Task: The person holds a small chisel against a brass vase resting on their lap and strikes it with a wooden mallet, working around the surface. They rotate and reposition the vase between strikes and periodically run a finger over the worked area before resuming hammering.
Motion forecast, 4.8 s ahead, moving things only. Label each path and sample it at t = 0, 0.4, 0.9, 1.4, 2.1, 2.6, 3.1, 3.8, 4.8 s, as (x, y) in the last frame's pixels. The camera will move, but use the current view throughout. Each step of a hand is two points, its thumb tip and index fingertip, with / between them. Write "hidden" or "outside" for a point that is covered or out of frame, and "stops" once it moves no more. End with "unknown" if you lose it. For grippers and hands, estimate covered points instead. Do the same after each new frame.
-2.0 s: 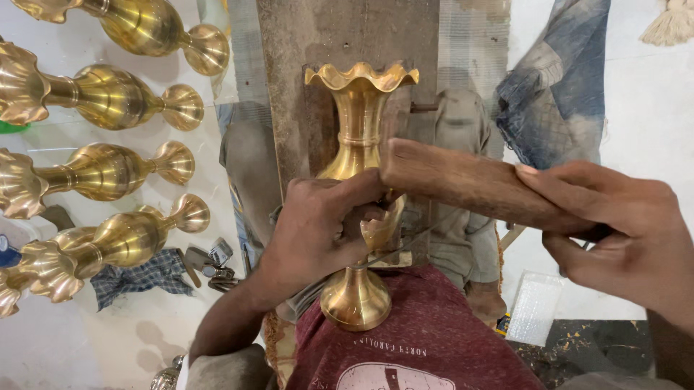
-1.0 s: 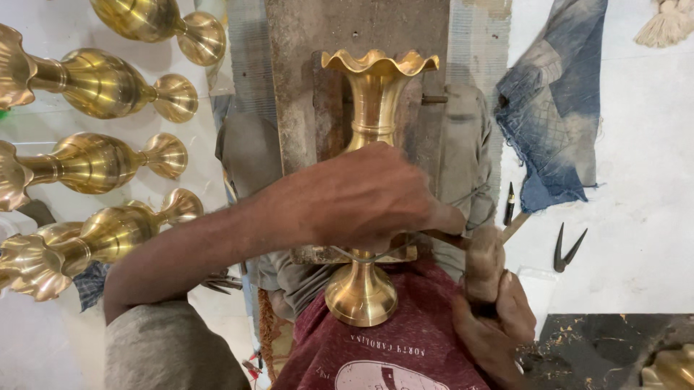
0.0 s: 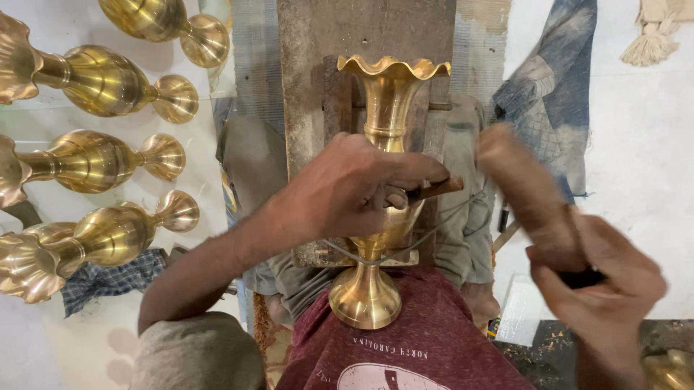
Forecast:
wooden mallet: (537, 206) (532, 125) (499, 139) (493, 189) (506, 261) (556, 328) (486, 225) (555, 200) (459, 193)
small chisel: (432, 190) (393, 173) (366, 202) (377, 208) (431, 221) (433, 248) (403, 182) (413, 192) hidden
left hand: (389, 197)/(440, 179) (374, 206)/(381, 151) (352, 213)/(359, 179) (367, 228)/(382, 177) (385, 203)/(442, 203) (399, 210)/(445, 233) (377, 205)/(408, 160) (377, 191)/(421, 175) (340, 208)/(350, 189)
right hand: (535, 259)/(559, 211) (574, 209)/(547, 122) (599, 198)/(556, 104) (595, 233)/(543, 172) (509, 278)/(517, 280) (474, 297)/(493, 282) (460, 266)/(495, 230) (542, 249)/(562, 215) (590, 226)/(476, 164)

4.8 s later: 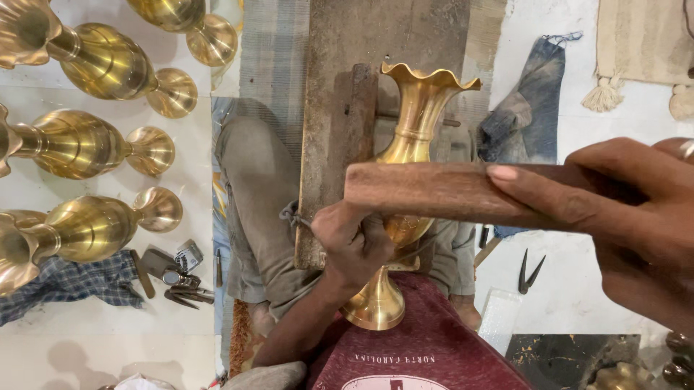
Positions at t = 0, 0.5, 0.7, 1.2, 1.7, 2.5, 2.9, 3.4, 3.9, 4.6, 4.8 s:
wooden mallet: (493, 195) (505, 183) (525, 187) (525, 233) (596, 334) (492, 222) (557, 208) (505, 190) (466, 160) (474, 195) (479, 198)
small chisel: hidden hidden (403, 200) (433, 224) (463, 249) (425, 195) (431, 204) (402, 203) (376, 200) (408, 212) (418, 215)
left hand: (370, 206)/(386, 187) (375, 217)/(386, 193) (381, 202)/(399, 184) (404, 220)/(451, 191) (430, 214)/(469, 237) (410, 216)/(427, 173) (402, 215)/(433, 184) (387, 198)/(403, 191) (369, 214)/(363, 180) (373, 220)/(388, 206) (376, 213)/(397, 207)
right hand: (607, 227)/(519, 166) (595, 245)/(546, 163) (594, 248)/(566, 172) (550, 272)/(568, 227) (508, 306)/(534, 300) (463, 263)/(499, 223) (531, 254)/(571, 205) (583, 241)/(545, 159) (565, 206)/(467, 147) (553, 222)/(461, 164) (559, 235)/(491, 169)

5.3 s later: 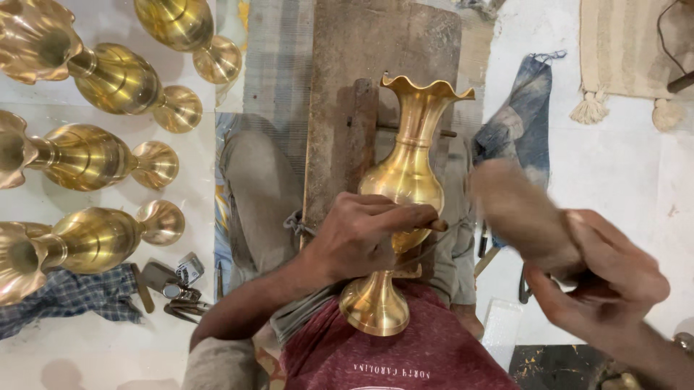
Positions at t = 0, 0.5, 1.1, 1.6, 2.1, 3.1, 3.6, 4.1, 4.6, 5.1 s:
wooden mallet: (534, 225) (491, 262) (530, 336) (467, 203) (457, 165) (429, 138) (458, 220) (480, 282) (474, 254) (479, 272)
small chisel: (434, 224) (396, 201) (341, 168) (377, 199) (382, 205) (374, 204) (359, 188) (405, 193) (439, 241) (436, 260)
brass vase with fluted rim: (401, 202) (401, 202) (401, 204) (401, 202) (395, 205) (395, 205) (391, 191) (401, 211) (402, 215) (397, 205)
left hand: (402, 232)/(434, 211) (420, 227)/(460, 232) (357, 190)/(349, 165) (379, 203)/(378, 182) (381, 203)/(389, 193) (366, 205)/(369, 183) (363, 196)/(350, 172) (399, 213)/(425, 183) (413, 235)/(458, 239) (420, 242)/(451, 259)
right hand: (517, 255)/(541, 204) (500, 279)/(517, 264) (464, 292)/(527, 298) (460, 247)/(486, 208) (521, 215)/(477, 147) (479, 155)/(422, 119) (384, 199)/(403, 177) (427, 282)/(439, 276) (434, 276)/(441, 273) (443, 269)/(453, 277)

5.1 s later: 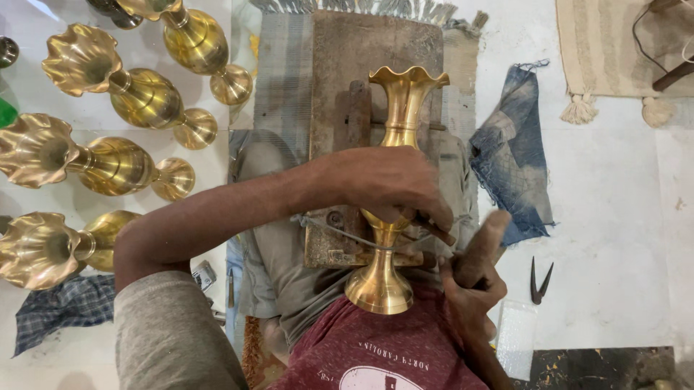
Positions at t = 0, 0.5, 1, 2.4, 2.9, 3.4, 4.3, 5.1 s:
wooden mallet: (480, 251) (474, 261) (488, 205) (464, 170) (487, 220) (479, 270) (467, 243) (467, 270)
small chisel: (434, 229) (432, 229) (392, 183) hidden hidden (436, 234) (435, 220) (435, 235)
left hand: (417, 214)/(447, 226) (427, 212)/(444, 225) (386, 187)/(397, 167) (385, 202)/(398, 180) (402, 215)/(418, 206) (415, 221)/(443, 226) (403, 201)/(447, 207) (428, 226)/(447, 235)
right hand: (445, 251)/(456, 259) (456, 246)/(456, 266) (456, 243)/(467, 239) (496, 193)/(497, 170) (484, 220)/(494, 210) (468, 266)/(478, 283) (436, 266)/(443, 262) (461, 260)/(470, 269)

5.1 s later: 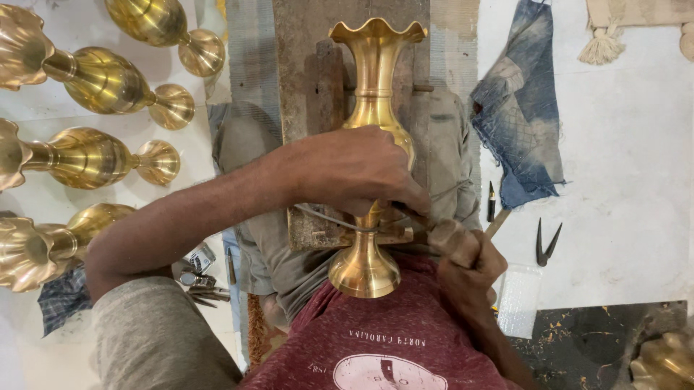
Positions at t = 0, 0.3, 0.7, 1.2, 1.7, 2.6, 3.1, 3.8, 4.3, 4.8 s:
wooden mallet: (455, 243) (476, 235) (470, 169) (420, 154) (440, 163) (481, 258) (445, 257) (456, 232) (478, 236) (491, 234)
small chisel: (412, 214) (415, 204) (351, 178) hidden hidden (422, 222) (407, 237) (419, 188) (423, 217) (428, 206)
left hand: (403, 205)/(425, 213) (382, 175)/(416, 190) (349, 172)/(347, 161) (346, 191)/(337, 177) (356, 191)/(359, 176) (398, 197)/(405, 208) (402, 215)/(396, 216) (381, 177)/(431, 174) (407, 178)/(433, 199) (400, 178)/(423, 191)
right hand: (450, 232)/(459, 241) (465, 250)/(469, 239) (452, 215)/(465, 203) (481, 176)/(472, 154) (469, 190)/(475, 163) (442, 238)/(451, 235) (441, 225)/(447, 231) (428, 236)/(438, 236) (437, 233)/(445, 235) (448, 232)/(456, 229)

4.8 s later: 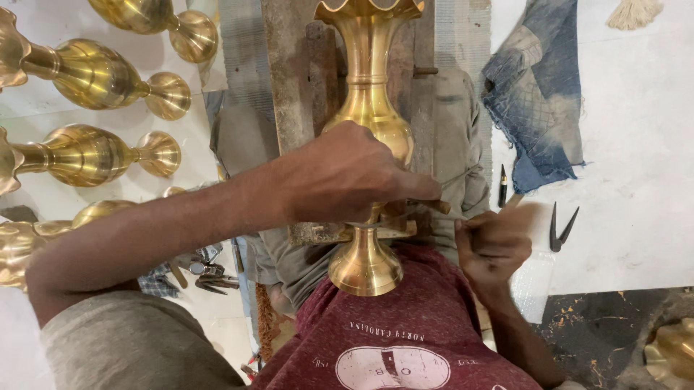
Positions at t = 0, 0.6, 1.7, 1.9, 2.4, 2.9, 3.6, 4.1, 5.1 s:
wooden mallet: (504, 227) (559, 132) (405, 151) (460, 159) (494, 192) (522, 269) (446, 201) (498, 239) (473, 166)
small chisel: (434, 204) (392, 178) hidden hidden (420, 191) (417, 227) (427, 211) (434, 200) hidden
left hand: (402, 174)/(428, 187) (350, 188)/(375, 171) (345, 189)/(354, 166) (352, 189)/(381, 161) (383, 201)/(404, 180) (393, 212)/(418, 209) (394, 159)/(433, 175) (403, 168)/(427, 180) (346, 192)/(354, 169)
right hand: (457, 225)/(466, 222) (506, 186)/(511, 177) (481, 172)/(475, 139) (509, 187)/(510, 159) (487, 231)/(483, 192) (460, 231)/(474, 229) (434, 239)/(447, 228) (457, 224)/(458, 246) (537, 195)/(547, 177)

